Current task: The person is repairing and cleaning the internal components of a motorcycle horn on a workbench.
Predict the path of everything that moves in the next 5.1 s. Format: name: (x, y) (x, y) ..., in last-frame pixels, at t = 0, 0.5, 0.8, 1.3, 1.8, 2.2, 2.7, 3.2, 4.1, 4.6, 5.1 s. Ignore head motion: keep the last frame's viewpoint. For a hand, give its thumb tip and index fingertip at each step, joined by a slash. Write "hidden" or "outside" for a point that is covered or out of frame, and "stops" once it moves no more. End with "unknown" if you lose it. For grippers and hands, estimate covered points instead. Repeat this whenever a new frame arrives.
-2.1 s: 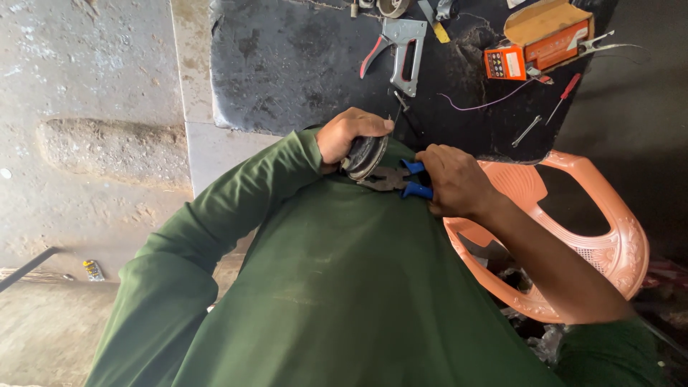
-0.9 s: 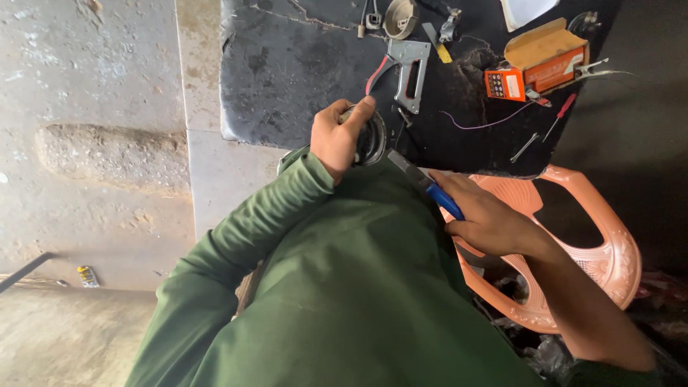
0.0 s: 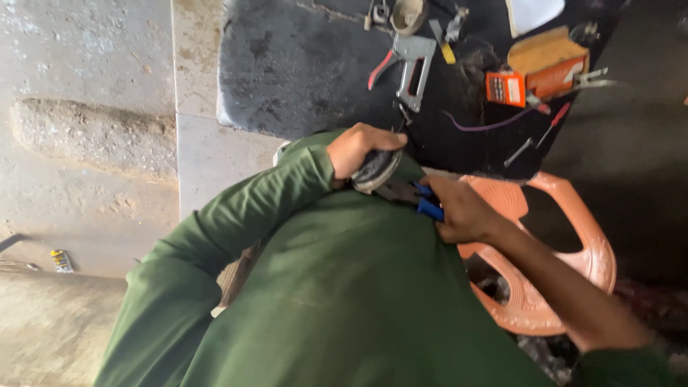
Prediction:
round black metal motorcycle horn: (376, 168) (374, 141) (391, 151) (437, 168) (496, 208) (479, 214) (480, 204) (483, 191) (472, 205) (468, 205) (462, 198)
blue-handled pliers: (420, 199) (436, 187) (451, 197) (484, 215) (542, 226) (520, 239) (516, 235) (529, 234) (516, 230) (514, 233) (538, 199)
left hand: (399, 134)/(404, 154) (381, 114)/(386, 123) (402, 115)/(404, 125) (441, 124)/(435, 132) (517, 210)/(504, 186) (503, 193)/(487, 182) (501, 180)/(484, 185) (503, 176)/(478, 182) (508, 179)/(483, 185) (503, 178)/(471, 188) (487, 176)/(480, 172)
right hand: (426, 217)/(421, 188) (435, 225)/(422, 196) (446, 229)/(433, 209) (479, 243)/(477, 188) (558, 244)/(554, 197) (537, 257)/(524, 227) (532, 259)/(516, 221) (547, 269)/(515, 222) (535, 252)/(513, 226) (526, 251)/(508, 227) (535, 237)/(517, 203)

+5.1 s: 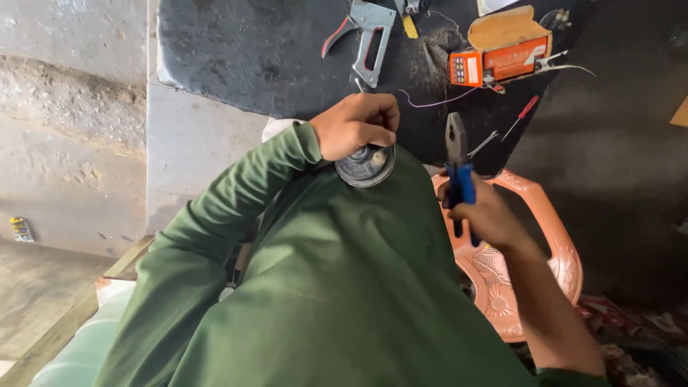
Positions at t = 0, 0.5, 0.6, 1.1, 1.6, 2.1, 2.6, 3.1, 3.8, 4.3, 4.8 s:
round black metal motorcycle horn: (365, 160) (355, 153) (358, 154) (361, 156) (361, 167) (352, 143) (349, 117) (356, 121) (367, 134) (373, 138) (362, 140)
blue-handled pliers: (460, 175) (443, 181) (439, 184) (423, 191) (425, 201) (444, 183) (467, 145) (425, 173) (426, 178) stops
left hand: (390, 137)/(387, 134) (368, 92)/(375, 121) (378, 97)/(372, 121) (387, 114)/(370, 132) (389, 132)/(374, 135) (371, 113)/(361, 126) (344, 84)/(348, 90) (370, 85)/(359, 96) (385, 122)/(374, 123) (395, 116)/(369, 115) (392, 123)/(365, 124)
right hand: (453, 215)/(441, 179) (445, 219)/(426, 186) (448, 219)/(428, 171) (448, 214)/(429, 171) (443, 221)/(426, 195) (446, 209)/(434, 185) (449, 182)/(453, 156) (457, 212)/(425, 175) (451, 198)/(446, 168) (441, 201)/(438, 184) (438, 203)/(428, 184)

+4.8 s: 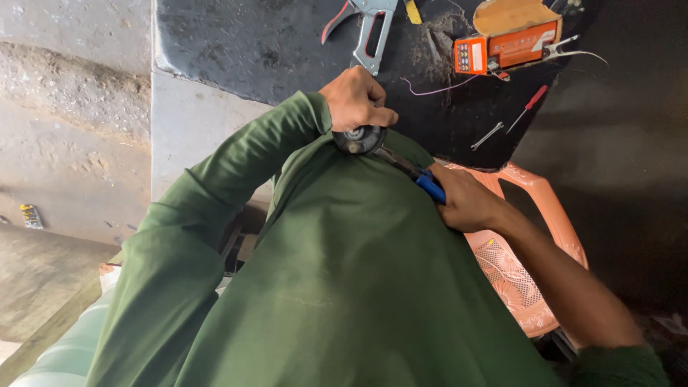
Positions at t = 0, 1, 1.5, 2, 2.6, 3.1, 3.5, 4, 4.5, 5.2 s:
round black metal motorcycle horn: (359, 134) (353, 133) (308, 105) (287, 75) (270, 66) (288, 77) (289, 91) (253, 58) (298, 60) (337, 85)
blue-handled pliers: (424, 178) (417, 167) (407, 149) (343, 142) (333, 147) (333, 152) (330, 155) (367, 144) (373, 138) (401, 144)
left hand: (390, 119)/(363, 119) (359, 136)/(375, 122) (317, 72)/(328, 72) (294, 33)/(285, 45) (291, 28)/(281, 46) (316, 49)/(305, 62) (322, 67)/(314, 82) (271, 16)/(279, 34) (270, 2)/(297, 37) (314, 29)/(342, 44)
right hand: (434, 201)/(425, 181) (403, 190)/(410, 173) (405, 182)/(395, 158) (356, 179)/(343, 132) (341, 174)/(331, 143) (325, 174)/(324, 142) (322, 180)/(318, 145) (360, 175)/(355, 152) (361, 174)/(360, 136) (394, 180)/(402, 118)

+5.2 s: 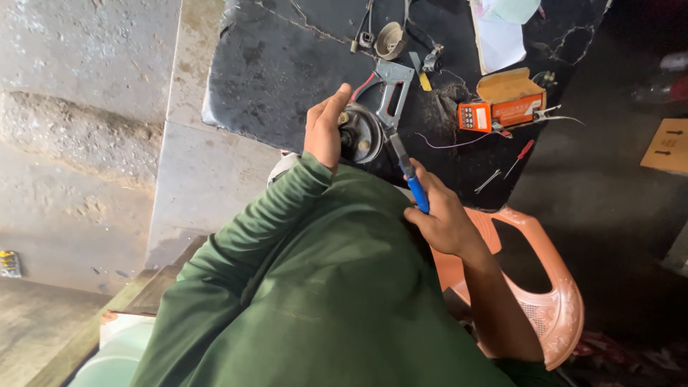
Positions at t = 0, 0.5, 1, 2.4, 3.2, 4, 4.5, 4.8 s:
round black metal motorcycle horn: (357, 133) (390, 107) (382, 111) (362, 106) (355, 94) (357, 115) (365, 120) (363, 115)
blue-handled pliers: (413, 181) (426, 160) (420, 159) (393, 167) (404, 162) (390, 169) stops
left hand: (341, 91)/(360, 102) (420, 122)/(392, 70) (390, 136)/(395, 84) (376, 98)/(383, 84) (370, 86)/(364, 76) (365, 97)/(377, 112) (381, 97)/(392, 120) (378, 96)/(373, 98)
right hand: (408, 211)/(412, 160) (429, 188)/(432, 153) (426, 194)/(415, 168) (398, 196)/(384, 171) (410, 199)/(394, 144) (402, 197)/(389, 170) stops

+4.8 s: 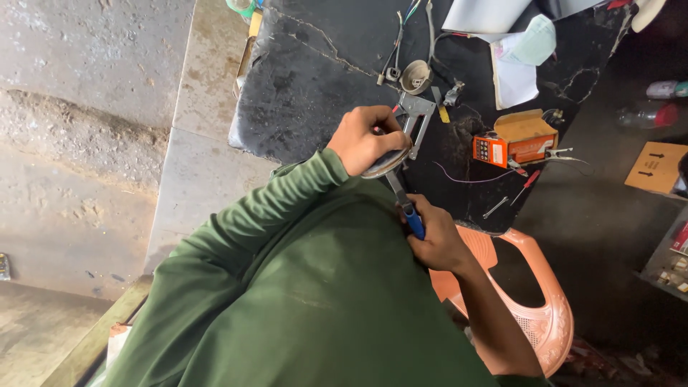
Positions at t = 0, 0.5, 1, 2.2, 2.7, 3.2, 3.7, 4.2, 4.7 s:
round black metal motorcycle horn: (385, 156) (378, 161) (379, 176) (389, 202) (374, 190) (375, 192) (378, 200) (376, 198) (374, 195)
blue-handled pliers: (406, 207) (422, 214) (416, 233) (430, 224) (423, 229) (419, 232) (429, 229) (430, 232) (423, 236)
left hand: (402, 140)/(394, 139) (391, 167)/(395, 145) (384, 191)/(397, 165) (379, 207)/(411, 179) (399, 186)/(367, 185) (396, 183)/(381, 176) (420, 181)/(401, 173) (424, 191)/(403, 172) (415, 194)/(396, 175)
right hand: (415, 233)/(402, 201) (436, 254)/(411, 231) (428, 266)/(404, 236) (451, 242)/(431, 200) (443, 250)/(437, 231) (422, 255)/(421, 229) (439, 252)/(425, 217) (445, 249)/(438, 231) (423, 257)/(422, 238)

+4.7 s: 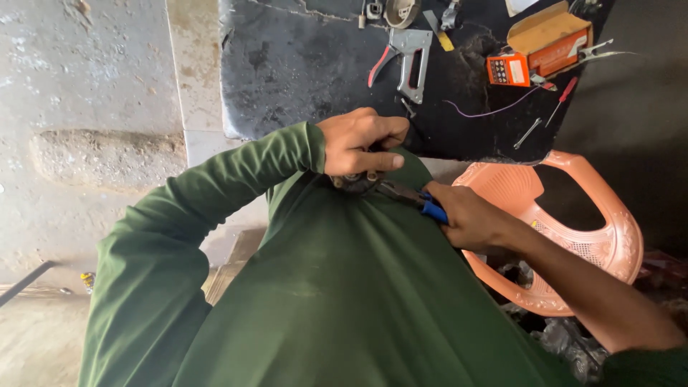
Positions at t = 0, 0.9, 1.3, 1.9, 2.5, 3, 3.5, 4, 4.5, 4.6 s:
round black metal motorcycle horn: (357, 174) (374, 132) (378, 140) (364, 161) (379, 164) (384, 166) (388, 183) (383, 179) (373, 103) (377, 106)
blue-handled pliers: (426, 203) (439, 174) (439, 181) (454, 177) (455, 196) (450, 190) (457, 197) (454, 193) (430, 119) (424, 115)
left hand: (400, 163)/(377, 147) (398, 86)/(377, 102) (392, 107)/(374, 120) (378, 114)/(379, 137) (382, 152)/(381, 144) (386, 164)/(387, 159) (373, 179)/(386, 154) (370, 177)/(384, 169) (357, 105)/(356, 94) (361, 104)/(362, 95)
right hand: (430, 225)/(426, 205) (465, 210)/(437, 166) (464, 205)/(445, 175) (464, 207)/(447, 180) (463, 230)/(441, 175) (475, 215)/(455, 163) (474, 212)/(467, 184) (457, 201)/(452, 180) (425, 140)/(432, 126) (414, 133)/(429, 120)

